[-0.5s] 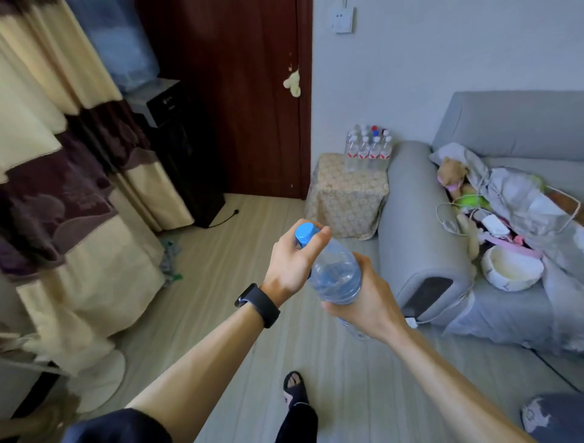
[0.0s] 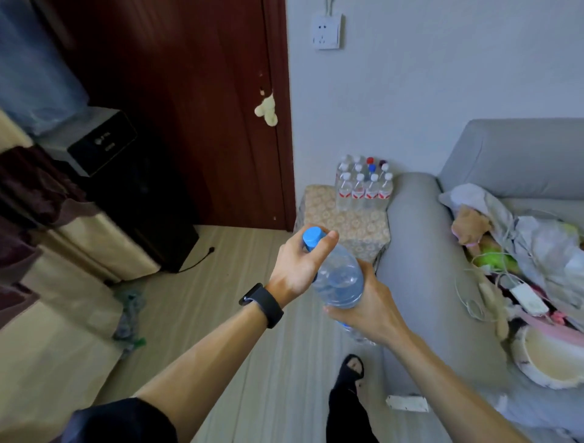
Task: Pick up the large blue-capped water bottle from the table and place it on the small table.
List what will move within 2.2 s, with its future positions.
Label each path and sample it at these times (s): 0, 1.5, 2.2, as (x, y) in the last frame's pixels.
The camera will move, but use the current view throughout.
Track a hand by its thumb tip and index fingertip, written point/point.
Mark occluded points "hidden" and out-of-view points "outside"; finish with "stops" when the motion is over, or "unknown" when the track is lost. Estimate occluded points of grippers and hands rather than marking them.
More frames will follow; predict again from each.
large blue-capped water bottle: (338, 278) (326, 154) (329, 157)
left hand: (334, 232)/(329, 246) (332, 147)/(326, 150) (333, 155)/(326, 152)
right hand: (331, 304)/(335, 270) (348, 101)/(355, 77) (343, 105)/(354, 79)

